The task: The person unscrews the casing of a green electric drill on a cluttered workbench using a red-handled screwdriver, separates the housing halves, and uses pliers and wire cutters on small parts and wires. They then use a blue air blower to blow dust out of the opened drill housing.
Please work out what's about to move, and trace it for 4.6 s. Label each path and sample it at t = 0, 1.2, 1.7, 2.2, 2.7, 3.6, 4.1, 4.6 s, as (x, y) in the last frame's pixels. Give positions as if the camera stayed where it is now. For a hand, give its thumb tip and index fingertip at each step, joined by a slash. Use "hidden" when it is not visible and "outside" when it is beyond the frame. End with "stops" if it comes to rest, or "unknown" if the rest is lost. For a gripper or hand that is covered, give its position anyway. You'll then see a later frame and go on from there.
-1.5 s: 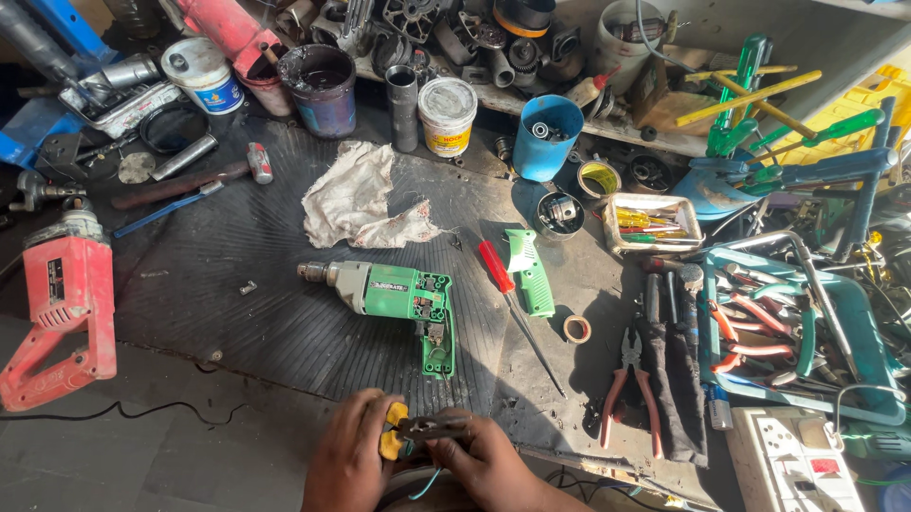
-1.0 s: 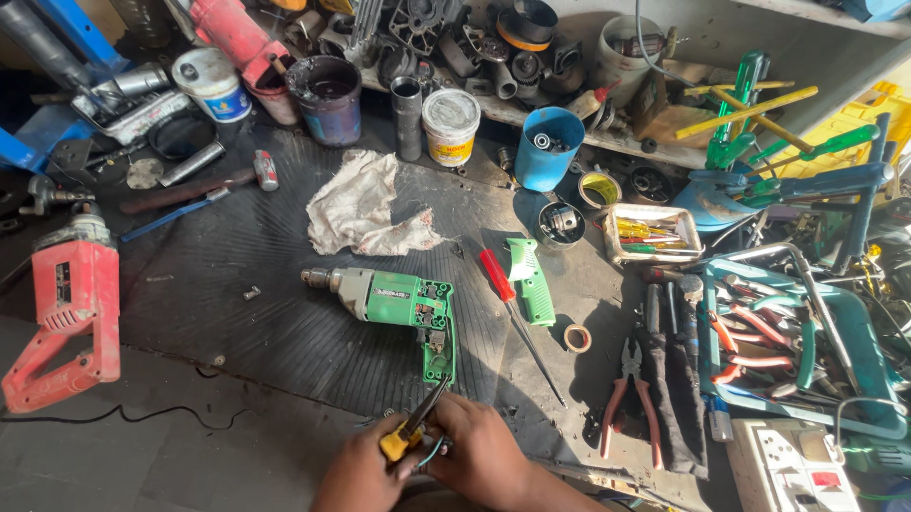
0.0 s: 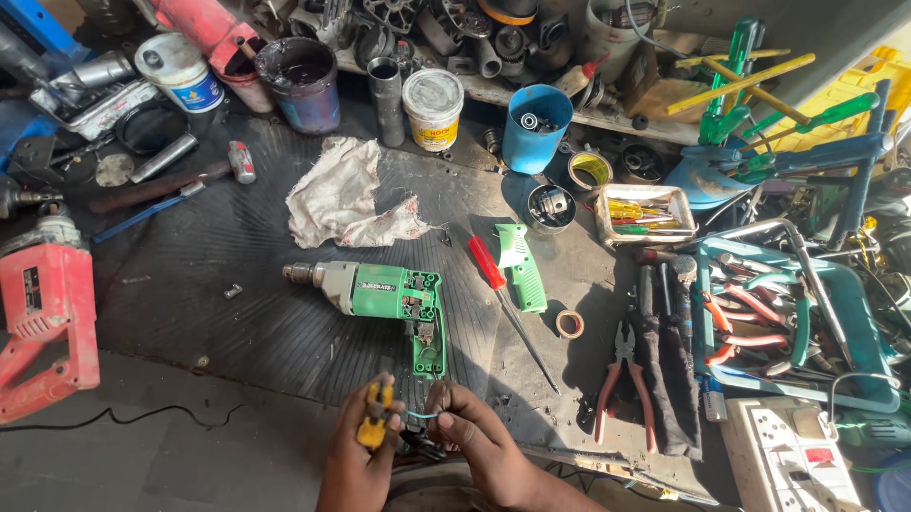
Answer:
yellow-handled long-nose pliers: (376, 412) (381, 429) (378, 428) (377, 428) (375, 424) (384, 441) (366, 435) (388, 438)
black power cord with plug: (424, 438) (420, 454) (412, 450) (413, 445) (415, 441) (419, 454) (414, 457) (410, 454)
left hand: (396, 419)/(388, 378) (404, 434)/(398, 417) (395, 432)/(383, 406) (394, 429)/(379, 405) (398, 426)/(381, 397) (407, 446)/(395, 415) (391, 428)/(403, 429) (397, 455)/(388, 391)
right hand: (442, 418)/(438, 422) (420, 430)/(417, 427) (415, 433)/(418, 440) (418, 423)/(418, 437) (421, 431)/(423, 436) (422, 444)/(418, 454) (429, 456)/(422, 457) (415, 448)/(406, 449)

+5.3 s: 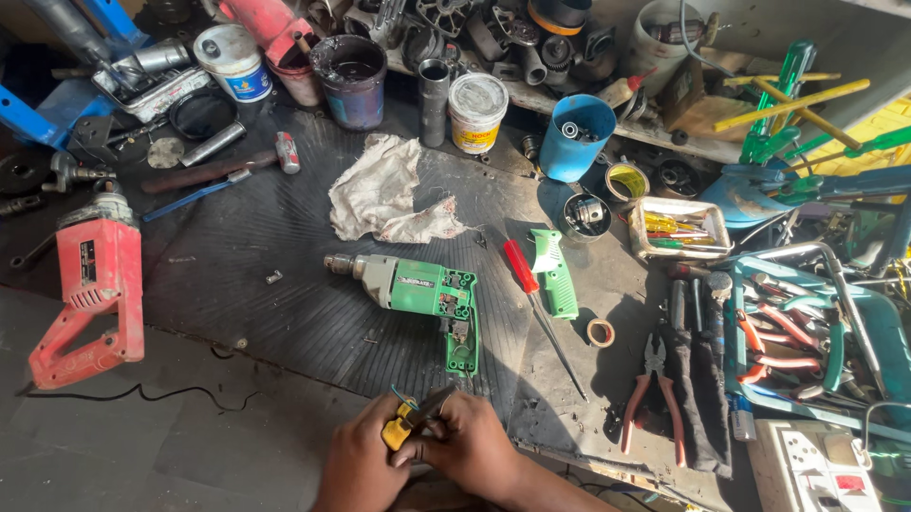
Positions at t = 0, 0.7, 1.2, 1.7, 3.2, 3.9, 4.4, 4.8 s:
yellow-handled long-nose pliers: (400, 424) (303, 344) (223, 224) stops
black power cord with plug: (423, 431) (333, 406) (325, 403) (312, 320) (306, 317) (297, 310) stops
red-handled screwdriver: (535, 303) (535, 303) (535, 303) (535, 303) (535, 303) (504, 253) (500, 281) (437, 286)
green electric drill: (417, 287) (417, 287) (417, 287) (417, 287) (407, 275) stops
left hand: (413, 436)/(405, 405) (303, 339)/(303, 341) (303, 449)/(334, 402) (302, 334)/(309, 313) (406, 371)/(403, 344) (405, 334)/(414, 328) (424, 345)/(425, 323) (433, 336)/(432, 325)
right hand: (398, 461)/(423, 429) (347, 379)/(362, 394) (374, 386)/(379, 368) (439, 403)/(446, 399) (439, 388)/(447, 355) (495, 267)/(509, 242) (515, 255)/(475, 269) (459, 245)/(424, 288)

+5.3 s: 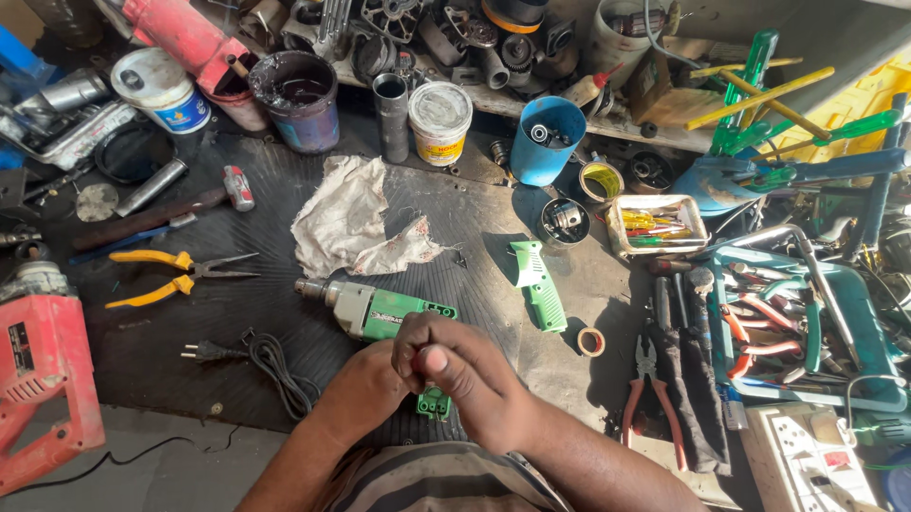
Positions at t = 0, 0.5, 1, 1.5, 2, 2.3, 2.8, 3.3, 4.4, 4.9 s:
red-handled screwdriver: (424, 364) (444, 421) (425, 412) (433, 405) (426, 389) (423, 397) (443, 371) (465, 354) (507, 308) (489, 329)
left hand: (423, 372)/(419, 364) (436, 411)/(431, 393) (434, 399)/(437, 368) (422, 391)/(423, 378) (426, 386)/(422, 364) (422, 382)/(420, 369) (425, 389)/(422, 373) (429, 390)/(422, 366) (410, 403)/(413, 384) (415, 406)/(421, 386)
right hand: (440, 353)/(412, 372) (469, 464)/(420, 437) (432, 410)/(420, 376) (431, 407)/(410, 392) (431, 398)/(417, 384) (430, 400)/(413, 386) (443, 390)/(423, 377) (451, 379)/(445, 370) (511, 339)/(515, 311) (482, 385)/(487, 372)

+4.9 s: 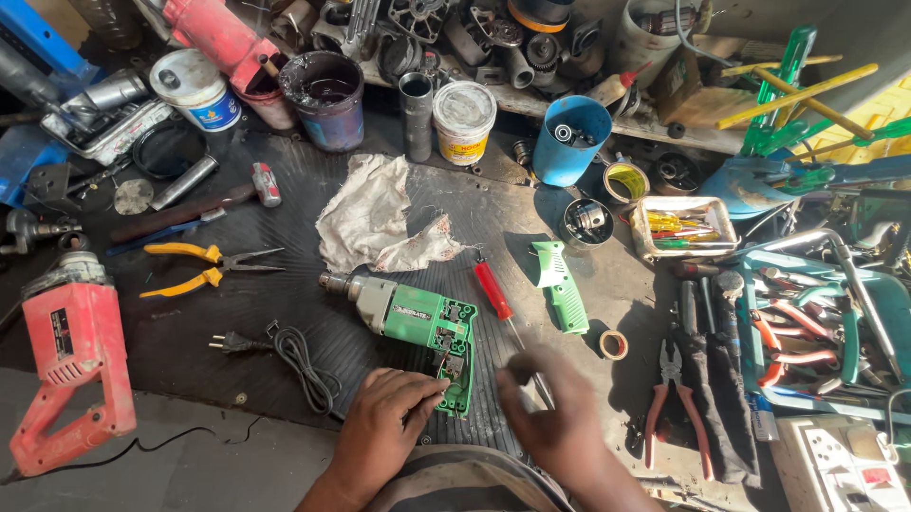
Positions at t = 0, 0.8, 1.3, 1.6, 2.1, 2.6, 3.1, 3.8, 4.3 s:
black power cord with plug: (303, 366) (300, 364) (299, 366) (293, 366) (275, 376) (264, 379) (267, 373) (287, 355) (302, 367)
left hand: (436, 402)/(442, 382) (426, 412)/(419, 401) (417, 422)/(405, 420) (372, 434)/(360, 432) (253, 474)/(247, 465) (219, 491)/(215, 477) (284, 459)/(282, 441) (377, 378)/(365, 372) (431, 405)/(425, 385)
right hand: (505, 382)/(510, 368) (439, 407)/(441, 397) (428, 419)/(424, 410) (388, 430)/(389, 420) (294, 463)/(296, 450) (269, 479)/(266, 486) (295, 464)/(303, 455) (452, 406)/(455, 402) (492, 427)/(486, 428)

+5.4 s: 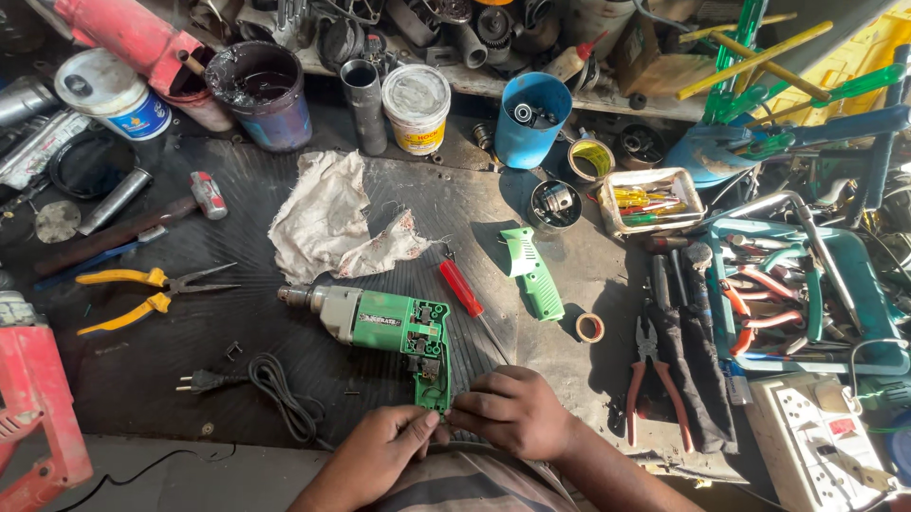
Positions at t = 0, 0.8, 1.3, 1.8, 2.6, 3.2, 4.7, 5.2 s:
left hand: (436, 420)/(436, 440) (437, 418)/(425, 413) (436, 433)/(438, 456) (436, 431)/(426, 428) (430, 439)/(426, 456) (428, 430)/(421, 423) (412, 407)/(416, 399) (428, 425)/(430, 420)
right hand: (466, 433)/(451, 416) (472, 418)/(470, 400) (460, 441)/(453, 422) (451, 417)/(469, 417) (452, 451)/(452, 433) (467, 367)/(466, 367) (439, 388)/(437, 376) (452, 409)/(447, 398)

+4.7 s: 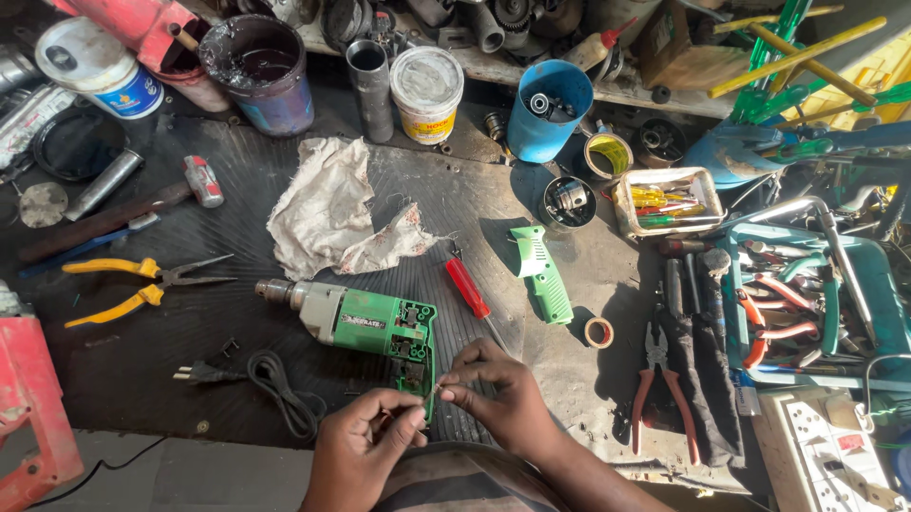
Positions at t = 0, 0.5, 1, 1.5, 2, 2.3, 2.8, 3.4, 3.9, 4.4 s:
black power cord with plug: (283, 391) (299, 401) (293, 403) (283, 404) (300, 406) (301, 407) (302, 413) (284, 416) (269, 400) (255, 396)
left hand: (416, 415)/(420, 406) (433, 436)/(434, 429) (434, 454)/(434, 407) (434, 447)/(434, 425) (420, 437)/(412, 429) (428, 444)/(431, 433) (421, 462)/(417, 450) (409, 469)/(408, 463) (361, 452)/(361, 437) (352, 439)/(347, 425)
right hand: (444, 397)/(442, 384) (458, 421)/(452, 408) (449, 442)/(440, 431) (446, 438)/(438, 435) (434, 432)/(433, 426) (438, 441)/(440, 434) (435, 455)/(437, 442) (421, 471)/(421, 458) (387, 441)/(388, 449) (361, 452)/(362, 432)

